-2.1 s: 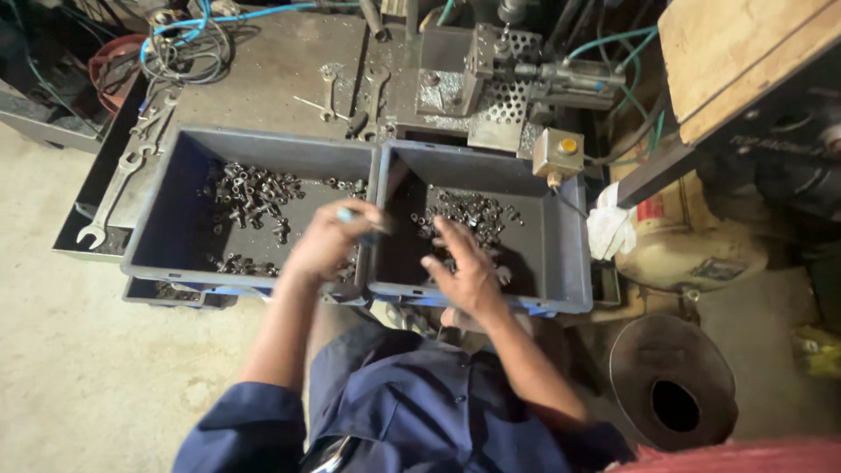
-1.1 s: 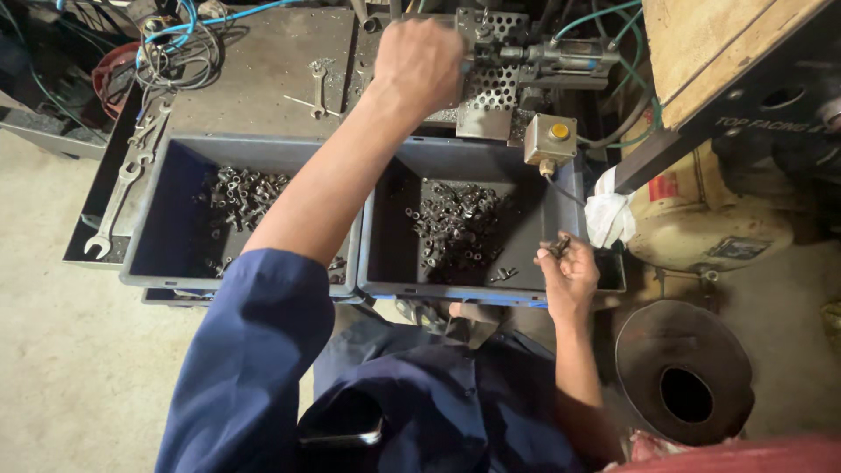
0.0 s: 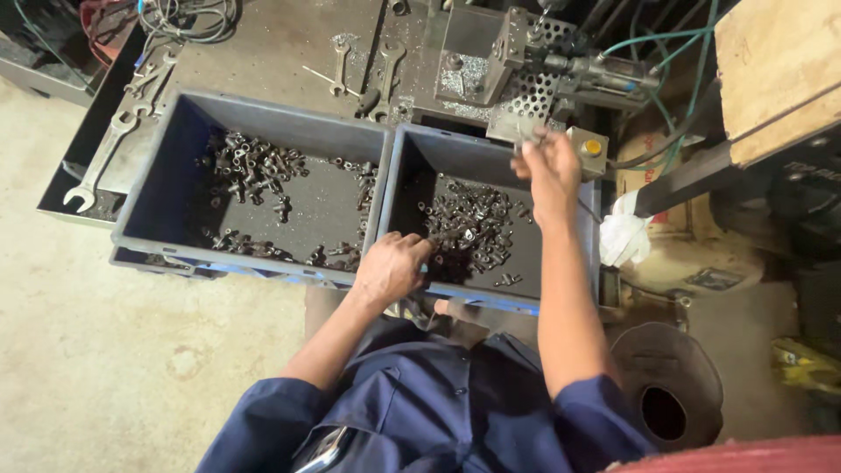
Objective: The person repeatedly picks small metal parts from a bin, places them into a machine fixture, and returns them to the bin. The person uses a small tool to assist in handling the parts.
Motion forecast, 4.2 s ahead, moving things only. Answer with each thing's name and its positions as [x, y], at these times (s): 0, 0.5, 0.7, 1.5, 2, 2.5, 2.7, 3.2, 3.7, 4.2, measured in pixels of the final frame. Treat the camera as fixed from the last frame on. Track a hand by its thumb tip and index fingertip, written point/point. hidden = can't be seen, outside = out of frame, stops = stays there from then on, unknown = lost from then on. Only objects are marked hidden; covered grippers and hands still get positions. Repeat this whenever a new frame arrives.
blue-handled screwdriver: [424, 267] [421, 262] [420, 261] [414, 253] [282, 207] [247, 159] [254, 163] [257, 164] [279, 162] [441, 220]
small metal eyelet part: [528, 142] [535, 76] [532, 70] [531, 61] stops
small metal eyelet part: hidden hidden hidden hidden hidden hidden hidden [285, 192] [323, 196] [456, 263]
left hand: [416, 275]/[426, 249] [419, 274]/[430, 241] [419, 276]/[430, 240] [416, 255]/[423, 234] [306, 189]/[300, 174] [274, 191]/[265, 192] [284, 200]/[273, 197] [285, 200]/[275, 198] [316, 205]/[314, 194] [441, 269]/[442, 258]
right hand: [529, 147]/[534, 137] [544, 61]/[548, 61] [543, 56]/[547, 57] [574, 156]/[594, 132] [540, 236]/[543, 219] [523, 265]/[533, 251] [523, 264]/[532, 250] [520, 264]/[530, 250] [528, 248]/[534, 223] [456, 277]/[450, 260]

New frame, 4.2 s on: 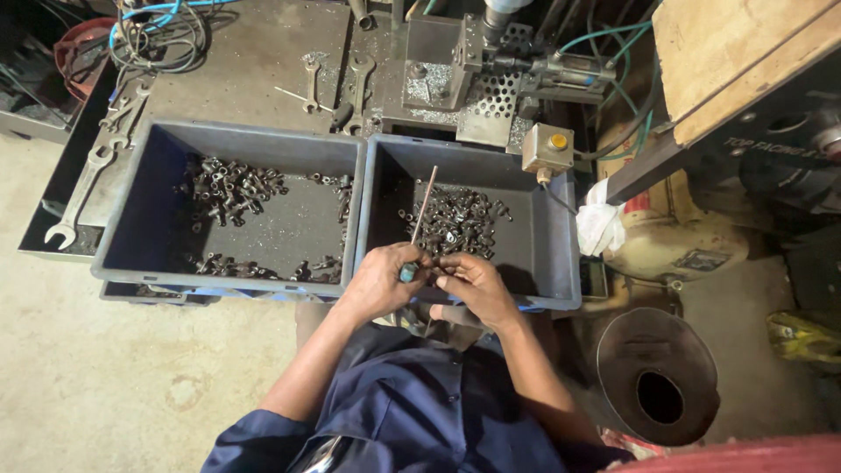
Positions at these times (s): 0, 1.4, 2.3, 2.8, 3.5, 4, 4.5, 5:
blue-handled screwdriver: [419, 226] [460, 74] [413, 273] [416, 272] [407, 265] [238, 137] [210, 141] [201, 142]
small metal eyelet part: [438, 267] [553, 244] [523, 164] [498, 74] [493, 61] stops
left hand: [423, 274]/[424, 263] [442, 73]/[441, 73] [411, 280]/[419, 254] [414, 284]/[421, 247] [409, 267]/[418, 237] [246, 174]/[242, 143] [233, 181]/[235, 175] [232, 182]/[229, 174]
right hand: [441, 281]/[434, 265] [550, 256]/[554, 247] [532, 178]/[533, 166] [508, 61]/[507, 66] [542, 145]/[557, 123] [544, 206]/[585, 174] [560, 259]/[596, 237] [588, 266]/[594, 240]

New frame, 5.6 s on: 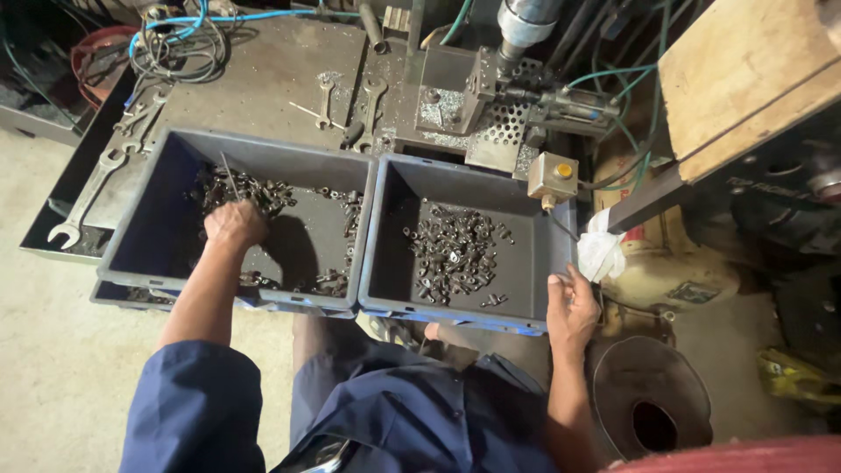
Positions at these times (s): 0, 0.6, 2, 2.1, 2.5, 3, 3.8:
blue-handled screwdriver: [233, 184] hidden [437, 239] [451, 241] [459, 172] [493, 98] [409, 267]
small metal eyelet part: hidden hidden [458, 270] [465, 264] [511, 279] [497, 275] [514, 235]
left hand: [257, 219]/[250, 219] [252, 228]/[247, 226] [455, 283]/[453, 268] [464, 283]/[462, 253] [446, 194]/[455, 161] [469, 99]/[465, 98] [417, 269]/[420, 254]
right hand: [555, 281]/[569, 267] [566, 282]/[566, 264] [451, 285]/[451, 249] [462, 283]/[463, 254] [505, 283]/[510, 265] [503, 285]/[506, 272] [530, 240]/[527, 231]

